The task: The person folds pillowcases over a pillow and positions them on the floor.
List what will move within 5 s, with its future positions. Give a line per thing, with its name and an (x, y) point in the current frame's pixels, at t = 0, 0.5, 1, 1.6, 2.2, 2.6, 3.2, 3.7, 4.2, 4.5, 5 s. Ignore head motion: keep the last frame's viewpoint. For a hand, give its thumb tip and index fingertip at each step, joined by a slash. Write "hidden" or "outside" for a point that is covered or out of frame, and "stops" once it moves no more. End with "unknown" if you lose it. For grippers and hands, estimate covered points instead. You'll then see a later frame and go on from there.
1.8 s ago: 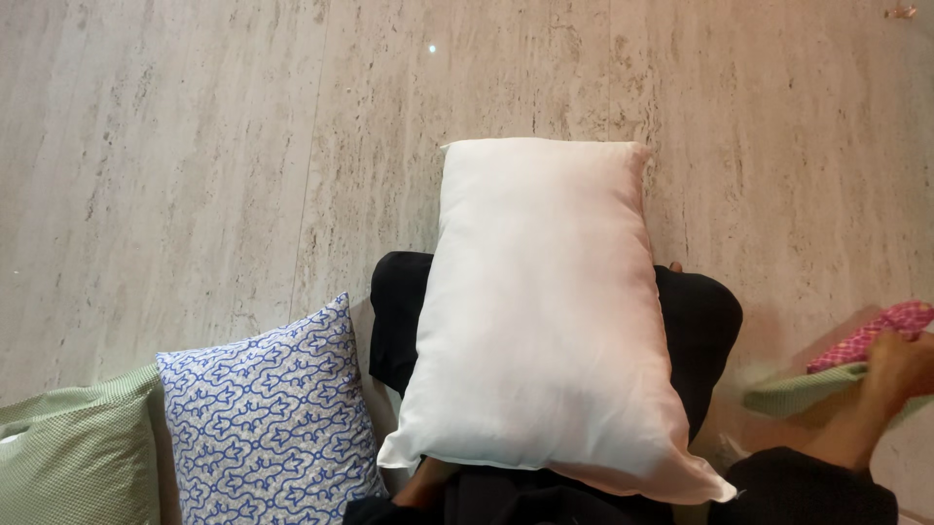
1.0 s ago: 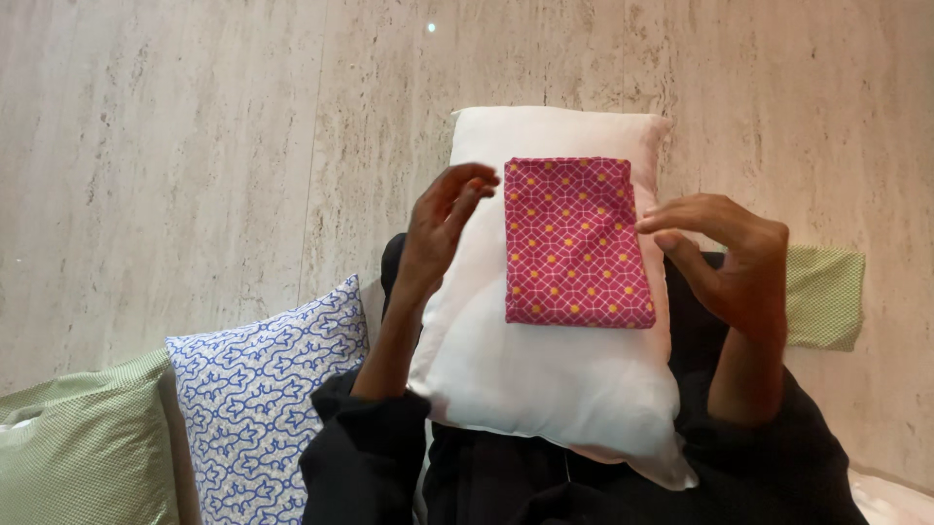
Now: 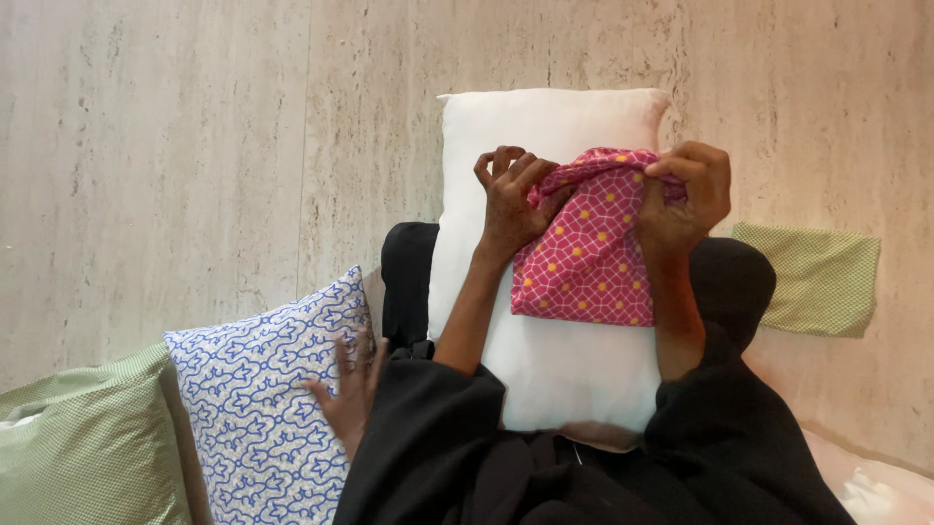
pink patterned pillowcase: (590, 241) (620, 205) (617, 232) (611, 210) (591, 267) (590, 282) (584, 290) (613, 80) (569, 161) (571, 164) (608, 126)
left hand: (572, 186)/(555, 169) (499, 194)/(485, 186) (608, 305)/(604, 287) (464, 283)/(453, 280) (627, 453)/(618, 431) (526, 257)/(497, 218) (510, 235)/(520, 220) (522, 139)/(513, 124) (494, 173)/(445, 148) (538, 153)/(556, 110) (421, 95)/(414, 85)
right hand: (649, 160)/(654, 167) (779, 224)/(801, 263) (673, 280)/(705, 248) (704, 217)/(723, 197) (685, 241)/(695, 214) (683, 294)/(675, 288) (650, 254)/(651, 232) (670, 171)/(674, 159) (568, 318)/(563, 301) (614, 276)/(622, 245) (792, 196)/(806, 218)

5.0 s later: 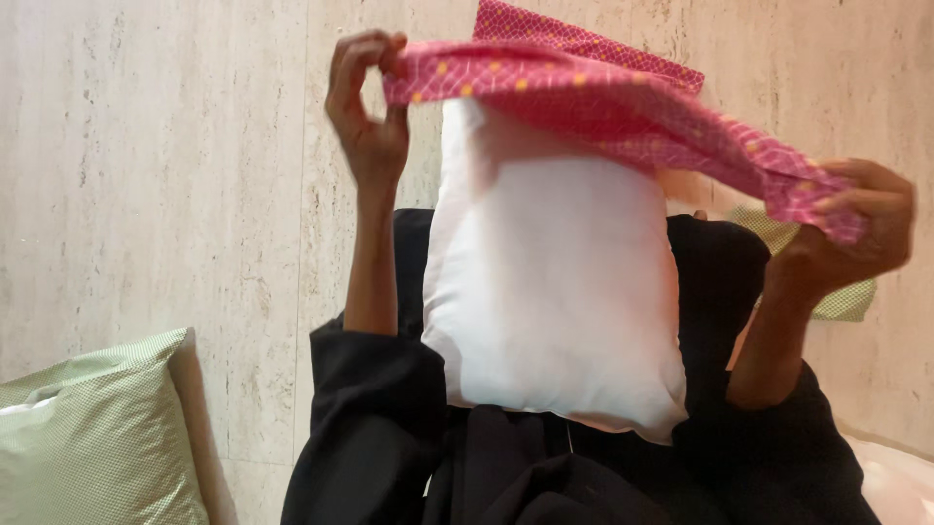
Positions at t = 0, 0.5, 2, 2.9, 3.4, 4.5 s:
pink patterned pillowcase: (606, 99) (574, 159) (574, 144) (576, 135) (588, 139) (593, 139)
left hand: (406, 72)/(397, 61) (463, 263)/(455, 257) (452, 176)/(440, 138) (435, 180)/(438, 147) (445, 184)/(444, 146) (477, 223)/(481, 216)
right hand: (809, 170)/(824, 193) (740, 257)/(735, 251) (711, 196)/(695, 197) (722, 174)/(729, 169) (743, 201)/(730, 196) (767, 182)/(755, 167)

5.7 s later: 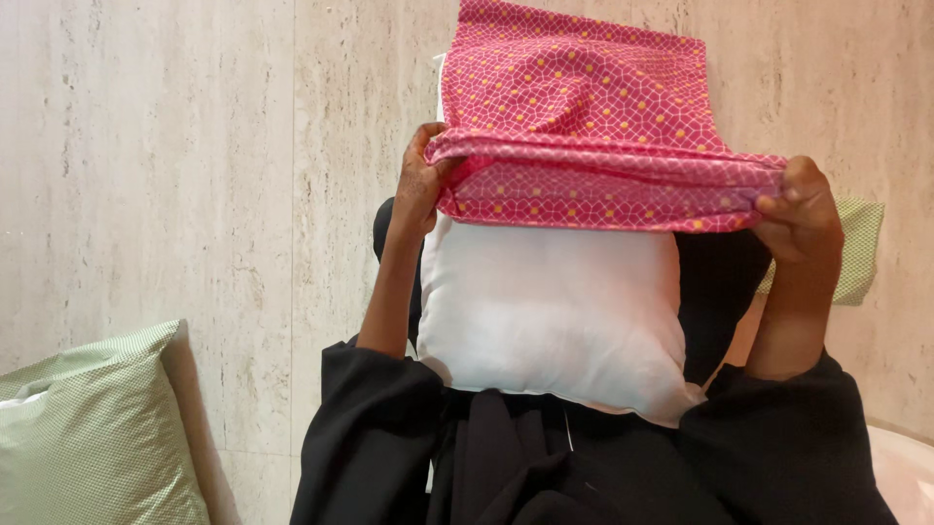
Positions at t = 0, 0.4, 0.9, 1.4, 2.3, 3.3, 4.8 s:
pink patterned pillowcase: (587, 120) (580, 130) (593, 134) (606, 143) (593, 144) (595, 148) (580, 197)
left hand: (462, 150)/(453, 131) (440, 138)/(458, 150) (444, 175)/(451, 164) (477, 171)/(488, 147) (442, 175)/(440, 168) (467, 184)/(460, 171) (457, 227)/(419, 183)
right hand: (756, 201)/(782, 189) (701, 186)/(714, 164) (752, 153)/(753, 140) (789, 143)/(778, 142) (755, 169)/(767, 181) (752, 187)/(761, 211) (750, 230)/(757, 212)

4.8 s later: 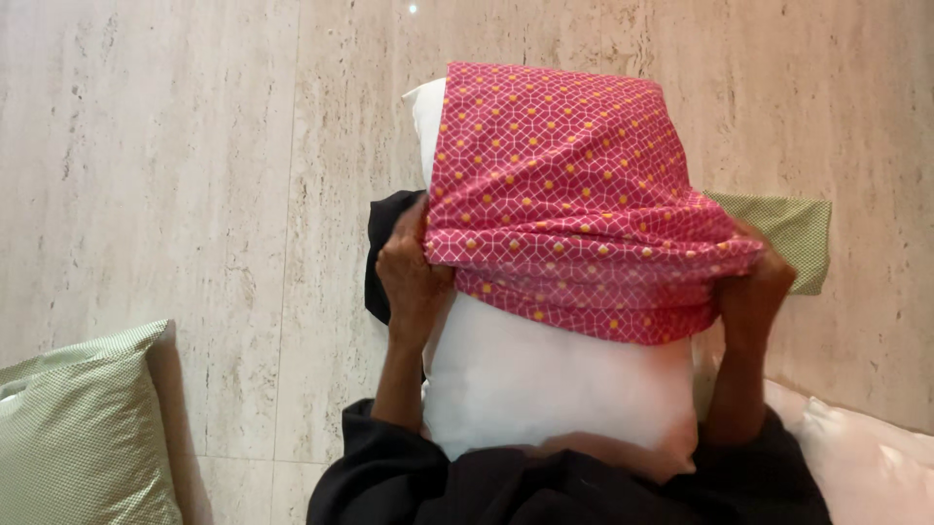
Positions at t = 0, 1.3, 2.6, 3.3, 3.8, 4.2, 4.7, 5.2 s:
pink patterned pillowcase: (569, 201) (567, 185) (564, 204) (587, 198) (598, 223) (590, 223) (578, 217) (576, 222)
left hand: (458, 223)/(423, 184) (410, 174)/(393, 154) (436, 235)/(432, 257) (459, 238)/(441, 239) (493, 267)/(461, 290) (500, 265)/(450, 269) (452, 236)/(435, 227) (442, 248)/(433, 271)
right hand: (722, 235)/(726, 219) (722, 186)/(721, 199) (714, 213)/(717, 234) (737, 205)/(741, 206) (776, 204)/(775, 209) (779, 219)/(775, 253) (719, 229)/(728, 240) (730, 230)/(734, 252)

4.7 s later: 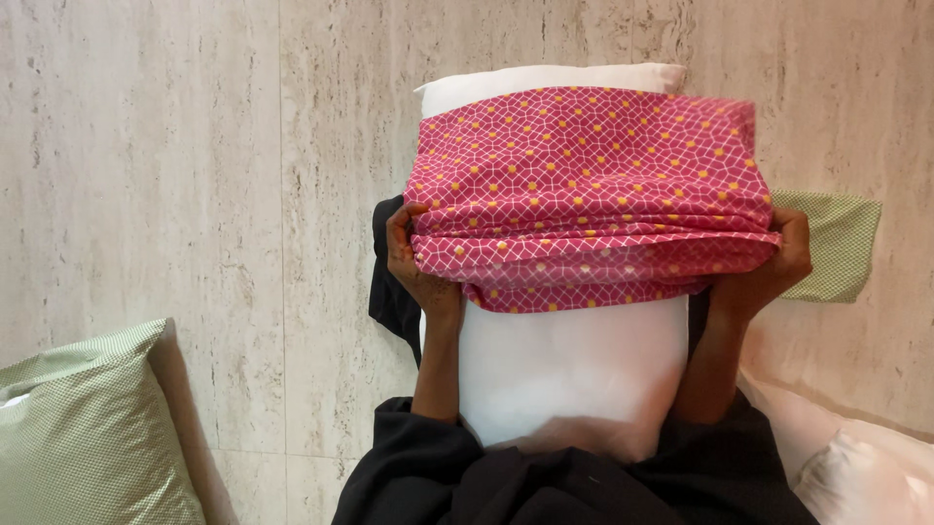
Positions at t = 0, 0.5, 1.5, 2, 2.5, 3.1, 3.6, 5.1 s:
pink patterned pillowcase: (587, 197) (584, 200) (602, 176) outside outside outside outside (560, 20)
white pillow: (566, 341) (566, 341) (566, 341) (566, 341) (566, 341) (552, 125) (552, 175) (540, 211)
left hand: (444, 224)/(424, 209) (433, 235)/(424, 258) (445, 154)/(424, 165) (434, 5)/outside (425, 35)/(425, 14) (444, 8)/outside (437, 76)/(430, 74) (420, 105)/(429, 102)
right hand: (743, 208)/(751, 220) (754, 206)/(756, 232) (764, 154)/(778, 170) outside (637, 26)/(663, 24) (638, 54)/(657, 48) (663, 64)/(679, 56) (635, 115)/(645, 108)

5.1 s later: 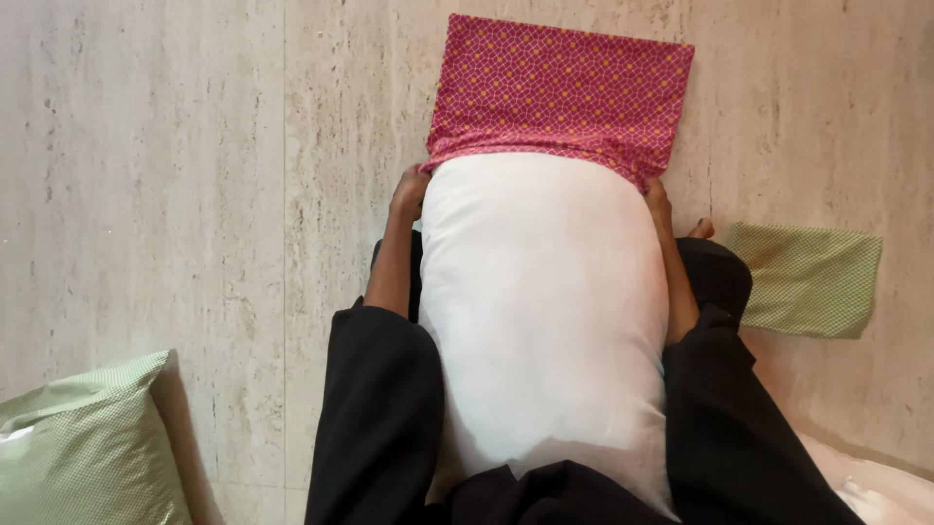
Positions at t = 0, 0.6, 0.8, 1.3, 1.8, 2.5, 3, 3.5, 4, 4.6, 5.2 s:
pink patterned pillowcase: (559, 95) (558, 94) (554, 99) (557, 74) (556, 88) (556, 140) (537, 136) (547, 134) (576, 151) (552, 129) (554, 121)
white pillow: (544, 299) (545, 297) (543, 299) (549, 276) (553, 287) (551, 309) (546, 309) (550, 317) (546, 320) (549, 313) (550, 303)
left hand: (425, 169)/(434, 166) (445, 175)/(436, 177) (439, 184)/(428, 181) (424, 142)/(421, 128) (435, 162)/(434, 150) (457, 193)/(450, 170) (643, 278)/(626, 216) (626, 270)/(614, 229) (617, 250)/(610, 227) (442, 192)/(433, 186) (438, 192)/(435, 198)
right hand: (634, 181)/(644, 174) (639, 186)/(644, 183) (648, 186)/(650, 187) (660, 156)/(668, 139) (641, 153)/(639, 144) (643, 206)/(646, 203) (630, 184)/(638, 184) (638, 219)/(641, 229) (647, 277)/(648, 284) (554, 248)/(566, 220) (452, 248)/(453, 238)

